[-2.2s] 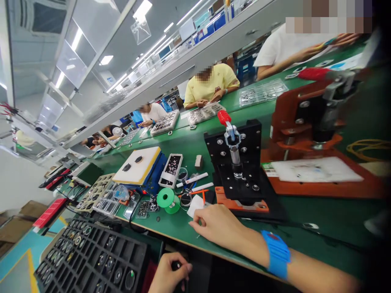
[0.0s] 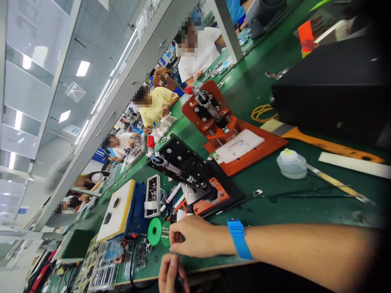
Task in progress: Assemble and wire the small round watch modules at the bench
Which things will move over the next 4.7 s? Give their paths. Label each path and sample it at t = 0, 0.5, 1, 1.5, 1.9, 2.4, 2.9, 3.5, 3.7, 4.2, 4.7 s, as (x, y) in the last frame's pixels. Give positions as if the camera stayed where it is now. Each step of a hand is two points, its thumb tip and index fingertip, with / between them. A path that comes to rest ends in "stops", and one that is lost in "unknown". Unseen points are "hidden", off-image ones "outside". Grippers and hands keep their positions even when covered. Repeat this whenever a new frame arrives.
round black watch case: (178, 282) (175, 279) (169, 249) (170, 248) (170, 247) (170, 247) (172, 246) (173, 246) (173, 247) stops
left hand: (173, 256)/(179, 268) (168, 254)/(174, 264) (176, 245)/(172, 240) (177, 242)/(174, 237) (176, 240)/(173, 235) (177, 240)/(174, 235) stops
right hand: (174, 249)/(173, 248) (176, 250)/(174, 251) (171, 231)/(172, 235) (174, 236)/(174, 239) (177, 236)/(177, 240) (177, 235)/(177, 239) (177, 235)/(179, 238) (177, 232)/(178, 237) (176, 233)/(178, 237) (178, 232)/(179, 240) (177, 234)/(179, 240)

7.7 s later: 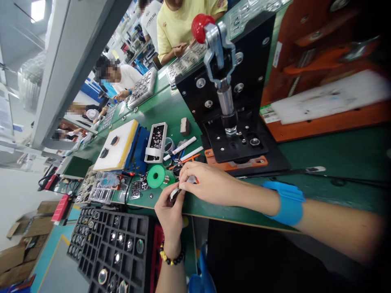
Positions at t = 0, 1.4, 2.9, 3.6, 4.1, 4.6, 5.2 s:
right hand: (182, 183)/(184, 188) (182, 185)/(184, 190) (179, 185)/(172, 182) (179, 189)/(178, 190) stops

